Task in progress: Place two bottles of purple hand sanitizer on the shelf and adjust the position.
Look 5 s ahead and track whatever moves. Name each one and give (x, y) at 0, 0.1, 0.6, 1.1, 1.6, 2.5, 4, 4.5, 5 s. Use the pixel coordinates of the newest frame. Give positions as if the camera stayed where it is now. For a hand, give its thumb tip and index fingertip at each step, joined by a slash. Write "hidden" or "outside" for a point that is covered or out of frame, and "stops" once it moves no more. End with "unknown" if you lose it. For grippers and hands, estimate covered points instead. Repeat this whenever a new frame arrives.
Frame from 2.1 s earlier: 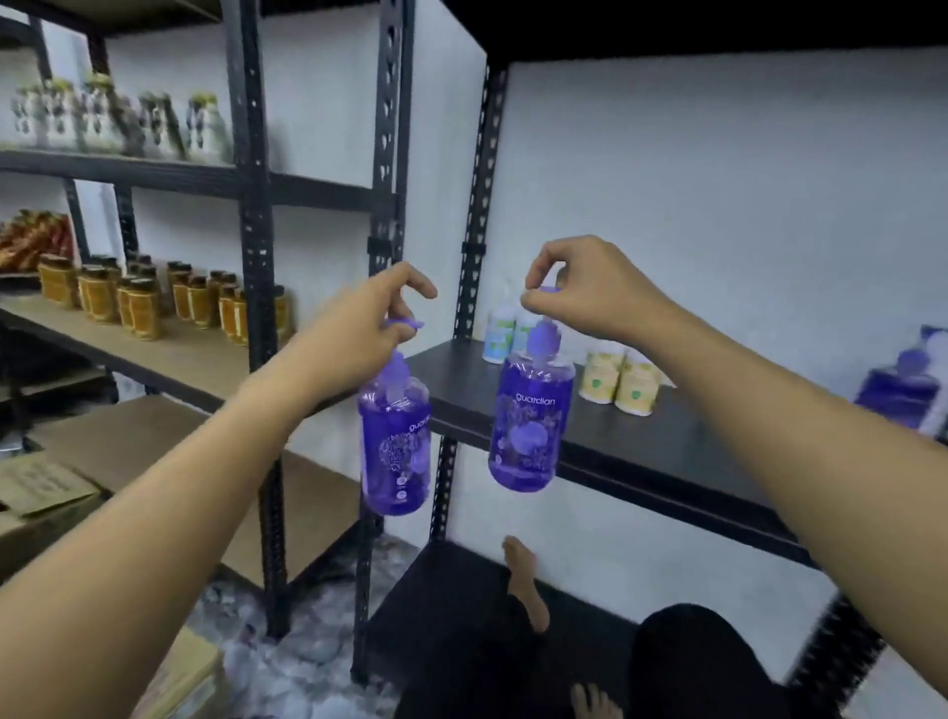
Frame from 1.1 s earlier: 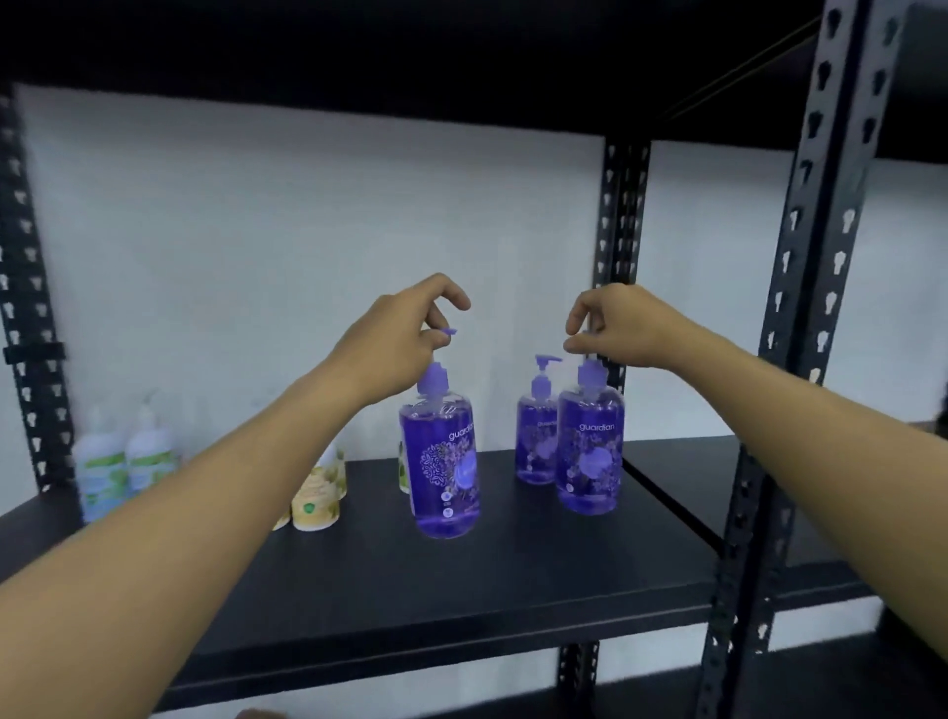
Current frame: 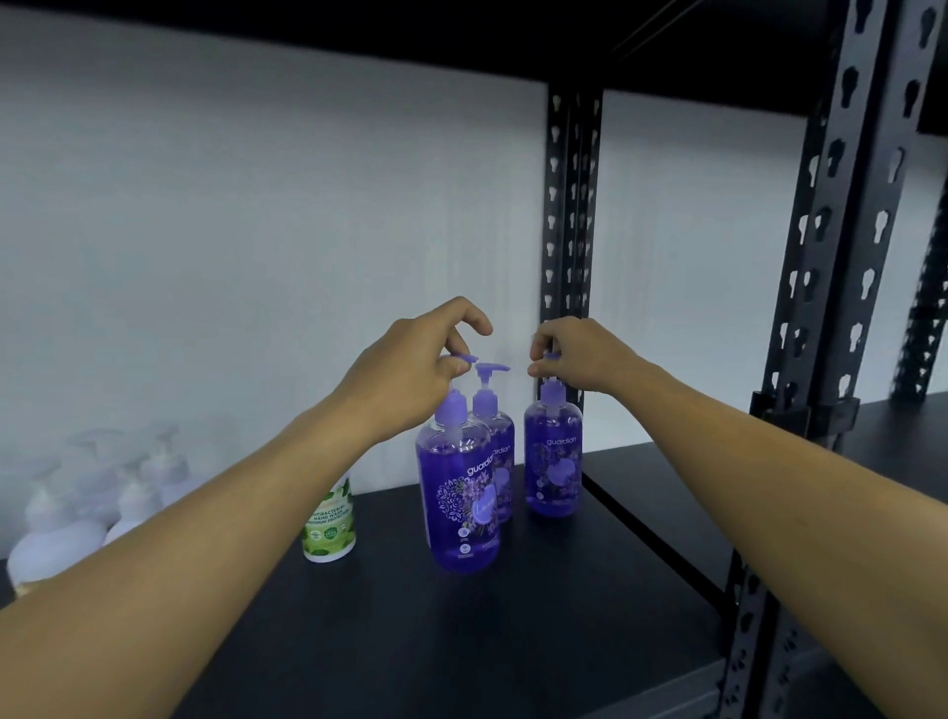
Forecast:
purple pump bottle: (458, 489) (461, 489) (462, 492) (482, 490) (510, 483) (511, 499) (511, 488) stops
left hand: (460, 356)/(487, 329) (462, 355)/(489, 329) (469, 360)/(495, 332) (488, 366)/(516, 340) (505, 369)/(543, 358) (515, 387)/(551, 370) (412, 615)/(402, 564) stops
right hand: (527, 371)/(536, 361) (526, 372)/(535, 362) (519, 374)/(528, 363) (569, 463)/(584, 444) (559, 545)/(564, 509) (565, 547)/(562, 517) (488, 549)/(544, 470) (486, 547)/(544, 469) (480, 548)/(539, 468)

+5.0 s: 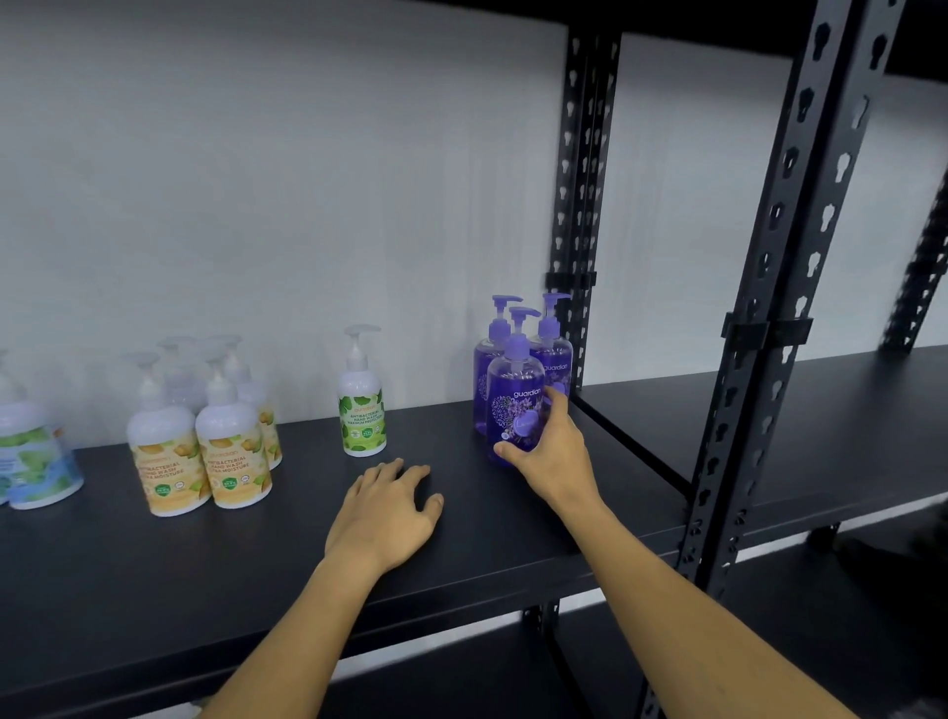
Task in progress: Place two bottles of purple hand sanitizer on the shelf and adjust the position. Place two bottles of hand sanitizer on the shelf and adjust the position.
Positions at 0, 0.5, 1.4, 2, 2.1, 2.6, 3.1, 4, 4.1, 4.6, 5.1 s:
left hand: (438, 489)/(427, 455) (433, 493)/(424, 463) outside unknown
right hand: (492, 445)/(543, 384) (497, 450)/(546, 389) outside unknown

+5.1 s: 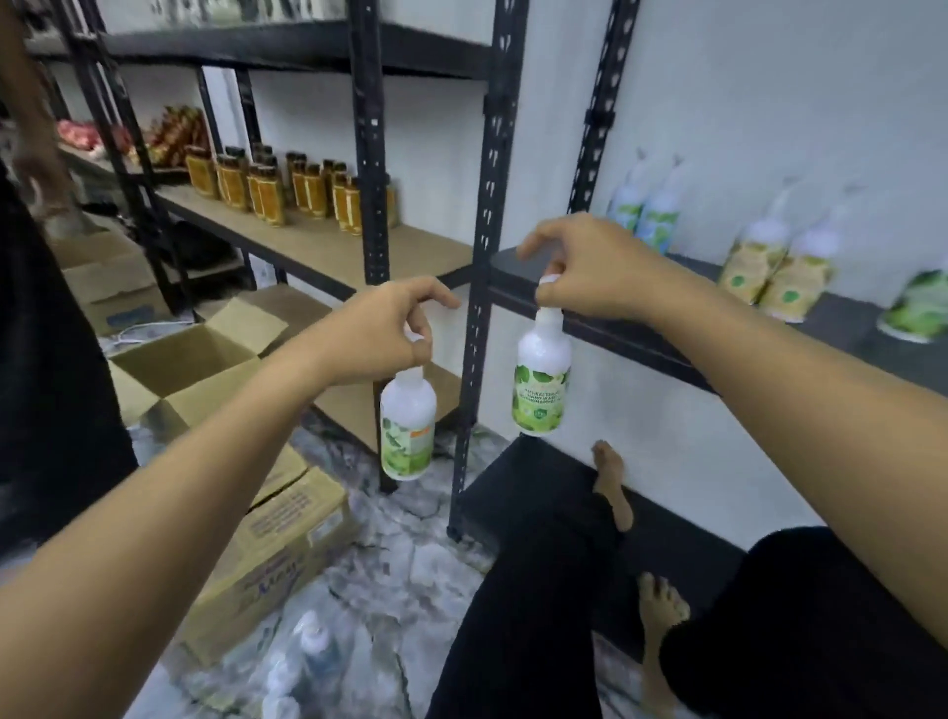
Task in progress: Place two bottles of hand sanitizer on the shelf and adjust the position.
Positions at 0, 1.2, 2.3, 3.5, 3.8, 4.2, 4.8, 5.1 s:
white pump bottle with green label: (407, 424) outside (908, 275) (908, 284) (910, 290) (926, 299) (920, 307) (917, 307)
white pump bottle with green label: (541, 377) outside outside outside stops
left hand: (431, 345)/(460, 304) outside outside outside outside outside outside outside
right hand: (541, 290)/(517, 258) outside outside outside outside outside outside outside

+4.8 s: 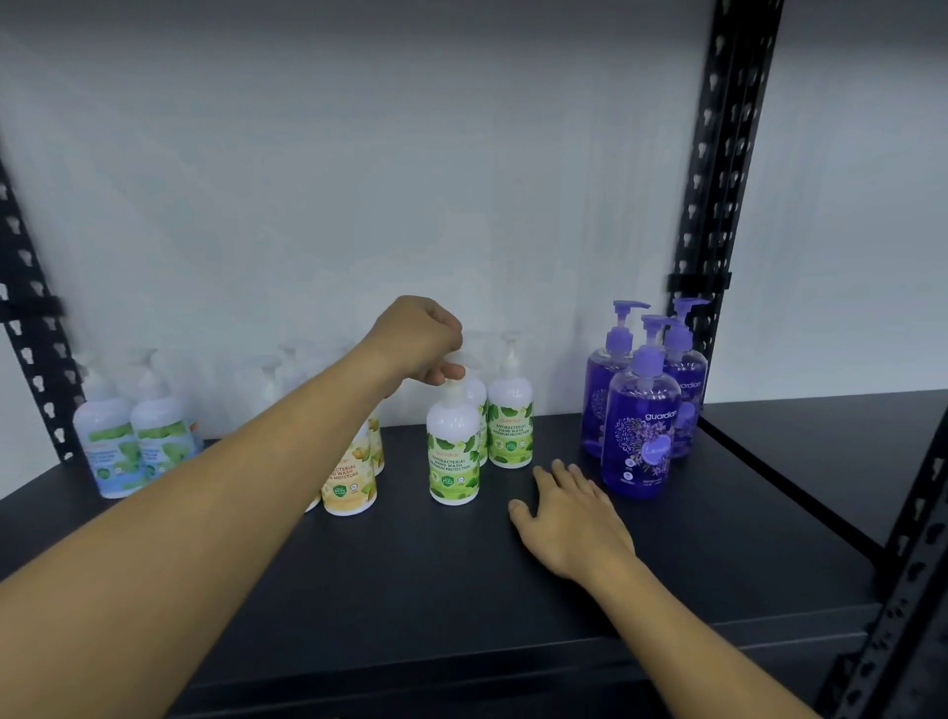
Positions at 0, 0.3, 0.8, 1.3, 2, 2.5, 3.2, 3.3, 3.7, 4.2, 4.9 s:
left hand: (449, 342)/(458, 334) (450, 360)/(453, 325) (469, 466)/(428, 395) (472, 469)/(441, 405) (478, 468)/(447, 401) (479, 468)/(445, 401) (465, 508)/(450, 469) (458, 536)/(445, 502) (301, 627)/(306, 573) outside unknown
right hand: (516, 495)/(540, 458) (517, 493)/(540, 459) (511, 496)/(537, 457) (511, 496)/(536, 459) (511, 498)/(536, 460) (512, 499)/(536, 461) (516, 502)/(538, 477) (518, 506)/(539, 490) (391, 614)/(415, 566) outside unknown

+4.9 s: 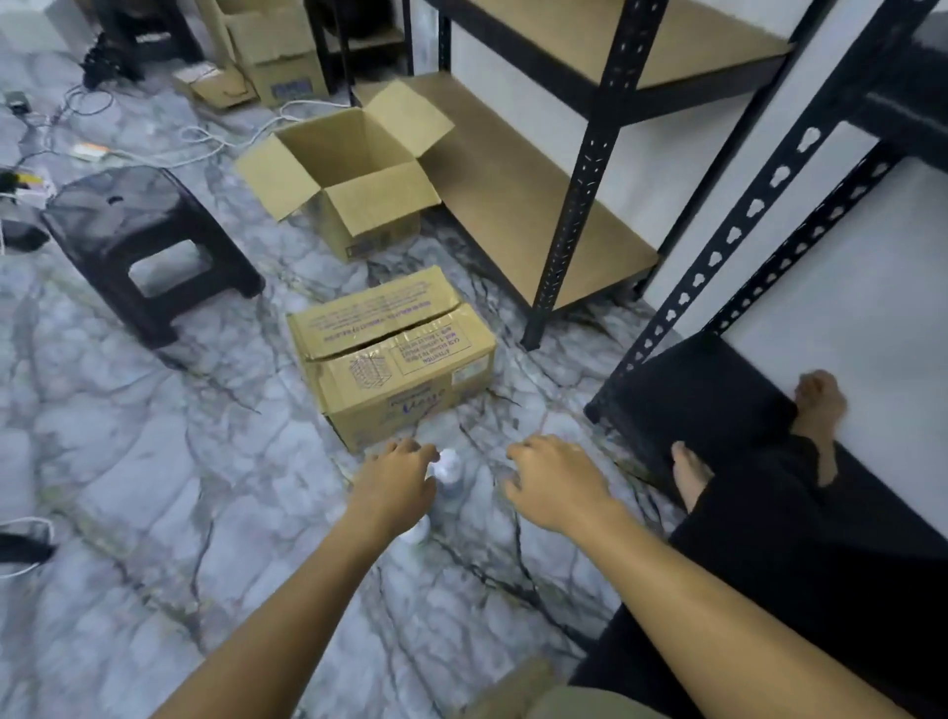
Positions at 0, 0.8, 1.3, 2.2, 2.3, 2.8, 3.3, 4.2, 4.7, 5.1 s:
white pump bottle with green label: (416, 529) (416, 529) (413, 525) (442, 539) (449, 527) (535, 457) (822, 321) outside outside outside
white pump bottle with blue label: (447, 470) (447, 470) (440, 468) (512, 486) (524, 478) (650, 431) outside outside outside outside
left hand: (432, 471)/(437, 452) (411, 520)/(411, 509) (413, 519)/(413, 510) (435, 522)/(444, 513) (446, 508)/(455, 502) (568, 422)/(565, 411) outside unknown
right hand: (507, 469)/(514, 455) (457, 497)/(445, 462) (456, 487)/(441, 471) (517, 472)/(498, 456) (533, 465)/(512, 447) (675, 381)/(645, 351) outside unknown

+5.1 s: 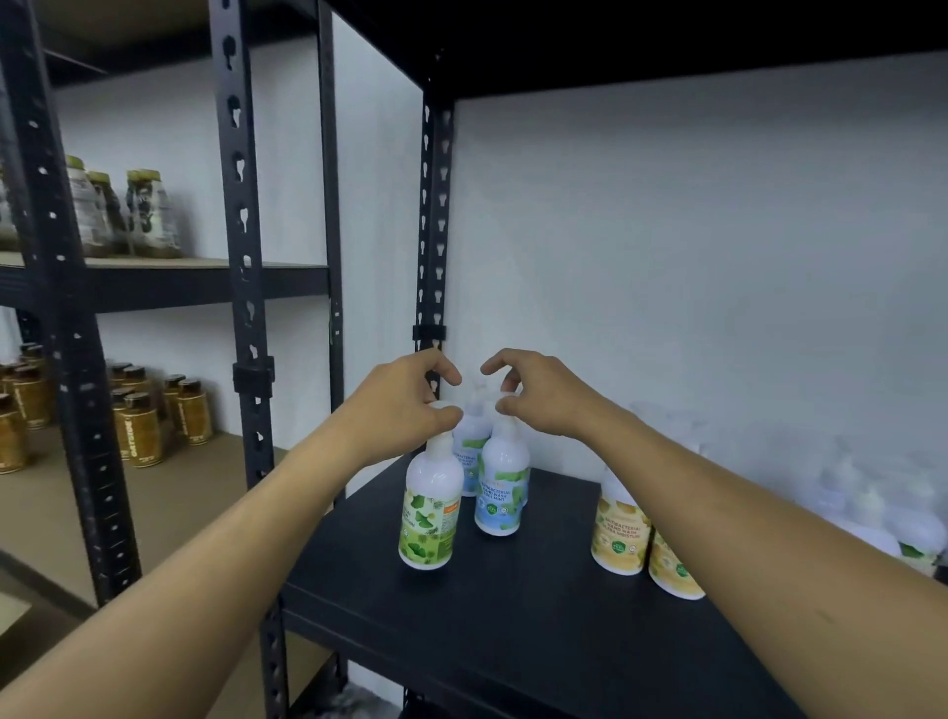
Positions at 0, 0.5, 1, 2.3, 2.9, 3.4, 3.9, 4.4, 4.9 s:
white pump bottle with green label: (431, 507) (444, 506) (515, 532) outside outside outside outside outside outside
left hand: (458, 407)/(460, 382) (469, 406)/(471, 381) (548, 417)/(552, 391) outside (946, 675)/(899, 603) (873, 705)/(829, 644) stops
right hand: (501, 401)/(485, 369) (500, 400)/(487, 372) (638, 464)/(619, 432) outside outside outside (947, 642)/outside (915, 635)/outside (915, 629)/outside

